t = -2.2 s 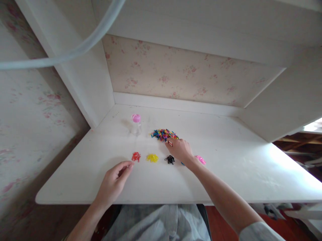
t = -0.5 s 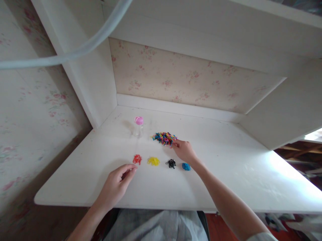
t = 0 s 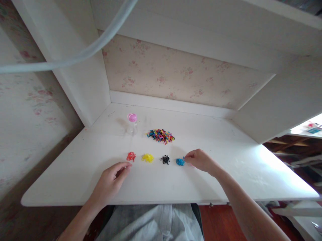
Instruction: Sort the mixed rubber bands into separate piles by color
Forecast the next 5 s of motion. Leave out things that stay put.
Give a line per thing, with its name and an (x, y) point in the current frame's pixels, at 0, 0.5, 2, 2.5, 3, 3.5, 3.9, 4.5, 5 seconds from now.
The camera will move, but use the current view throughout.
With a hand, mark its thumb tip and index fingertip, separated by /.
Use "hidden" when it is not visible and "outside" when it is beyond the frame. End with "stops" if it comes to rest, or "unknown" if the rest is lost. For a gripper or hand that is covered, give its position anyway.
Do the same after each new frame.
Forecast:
blue rubber band: hidden hidden (162, 145) (179, 161) (181, 162) hidden hidden hidden hidden
left hand: (129, 168)/(131, 167) (132, 168)/(133, 167) (161, 147)/(159, 147) (179, 163)/(175, 166) (181, 163)/(177, 168) (148, 162)/(147, 161) (137, 167)/(136, 166) stops
right hand: (187, 160)/(186, 164) (191, 159)/(190, 165) (204, 173)/(200, 173) (204, 173)/(201, 173) (204, 174)/(201, 173) (186, 172)/(187, 170) (182, 167)/(184, 166) (180, 171)/(179, 169) (177, 170)/(173, 163)

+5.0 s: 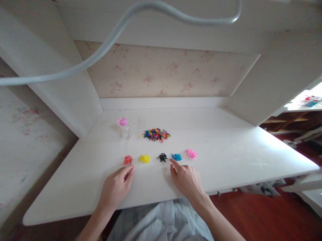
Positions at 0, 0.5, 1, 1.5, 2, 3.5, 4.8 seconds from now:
yellow rubber band: hidden hidden hidden hidden hidden (165, 140) (146, 158)
right hand: (173, 166)/(170, 160) (175, 166)/(172, 160) (181, 164)/(182, 164) (176, 160)/(180, 161) (174, 148)/(173, 147) (166, 141)/(165, 142) (149, 157)/(147, 158)

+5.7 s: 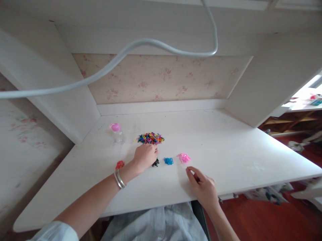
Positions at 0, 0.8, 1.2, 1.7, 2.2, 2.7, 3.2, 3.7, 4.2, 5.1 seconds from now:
pink rubber band: (157, 148) (184, 156) hidden hidden hidden hidden hidden hidden hidden hidden
pink rubber band: hidden hidden hidden hidden (159, 142) (159, 141) (179, 149) hidden hidden hidden
left hand: (157, 150)/(156, 151) (184, 155)/(184, 159) (168, 150)/(170, 155) (120, 178)/(116, 190) (119, 179)/(115, 190) (120, 180)/(113, 191) (120, 179)/(114, 191) (123, 178)/(116, 190) (146, 155)/(146, 156) (146, 143)/(145, 145)
right hand: (187, 171)/(186, 170) (187, 173)/(185, 171) (187, 172)/(185, 171) (179, 167)/(178, 167) (159, 143)/(159, 143) (160, 141)/(161, 143) (183, 150)/(182, 151) (190, 155)/(189, 157) (194, 165)/(193, 163) (193, 165)/(191, 165)

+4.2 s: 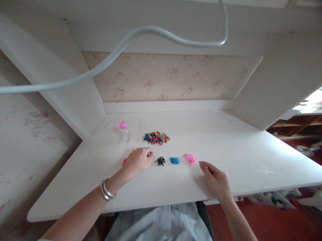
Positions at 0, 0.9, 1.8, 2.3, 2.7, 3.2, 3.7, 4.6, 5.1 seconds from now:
pink rubber band: hidden (154, 142) (172, 144) (191, 154) hidden hidden hidden hidden hidden
red rubber band: hidden hidden hidden hidden hidden hidden (154, 146) (125, 160) hidden
left hand: (153, 154)/(152, 155) (153, 142)/(151, 144) (172, 144)/(171, 146) (187, 154)/(188, 156) (169, 152)/(171, 152) (149, 174)/(152, 177) (146, 177)/(151, 180) (147, 179)/(152, 185) (148, 180)/(153, 184)
right hand: (201, 166)/(200, 164) (201, 166)/(198, 166) (200, 166)/(198, 166) (201, 166)/(197, 166) (200, 166)/(197, 166) (169, 158)/(167, 158) (154, 146)/(155, 148) (129, 159)/(131, 163) (168, 159)/(168, 162)

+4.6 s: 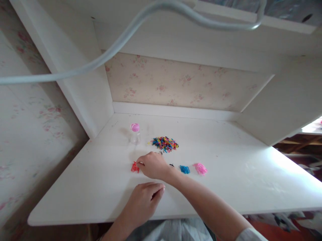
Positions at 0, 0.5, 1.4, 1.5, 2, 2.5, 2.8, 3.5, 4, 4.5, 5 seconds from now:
blue rubber band: hidden hidden hidden hidden hidden hidden (165, 150) (185, 165) (179, 170) (179, 170) (183, 171)
left hand: (162, 189)/(166, 195) (164, 190)/(167, 194) (172, 153)/(167, 155) (173, 152)/(166, 153) (165, 151)/(163, 152) (164, 151)/(162, 153) (164, 151)/(164, 153) (181, 166)/(183, 169) (169, 156)/(171, 156) (140, 171)/(141, 168) (140, 171)/(141, 168)
right hand: (141, 164)/(142, 168) (185, 169)/(182, 171) (222, 180)/(217, 179) (222, 180)/(217, 179) (221, 181)/(217, 179) (220, 181)/(217, 179) (221, 180)/(217, 179) (222, 181)/(217, 179) (220, 181)/(217, 179) (190, 180)/(182, 174) (191, 173)/(183, 172)

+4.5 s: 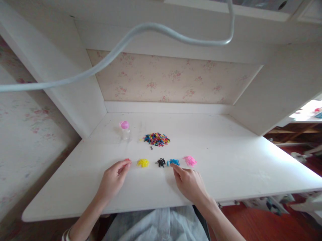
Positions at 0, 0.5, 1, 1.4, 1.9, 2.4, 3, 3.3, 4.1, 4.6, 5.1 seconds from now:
black rubber band: (151, 148) (151, 148) (151, 148) (151, 148) (156, 140) (158, 138) (163, 162) (161, 161) hidden hidden hidden
left hand: (129, 166)/(131, 163) (129, 166)/(131, 163) (130, 164)/(132, 162) (130, 164)/(132, 162) (131, 164)/(132, 162) (129, 161)/(131, 160) (128, 162)/(130, 161) (129, 163)/(131, 161) (158, 147)/(155, 146) (156, 144)/(155, 146) (157, 149)/(157, 151)
right hand: (177, 171)/(171, 166) (179, 165)/(172, 165) (163, 155)/(161, 156) (153, 147)/(154, 151) (158, 138)/(157, 142) (160, 136)/(158, 140) (167, 164)/(163, 165) (164, 164)/(161, 165) (182, 176)/(178, 175) stops

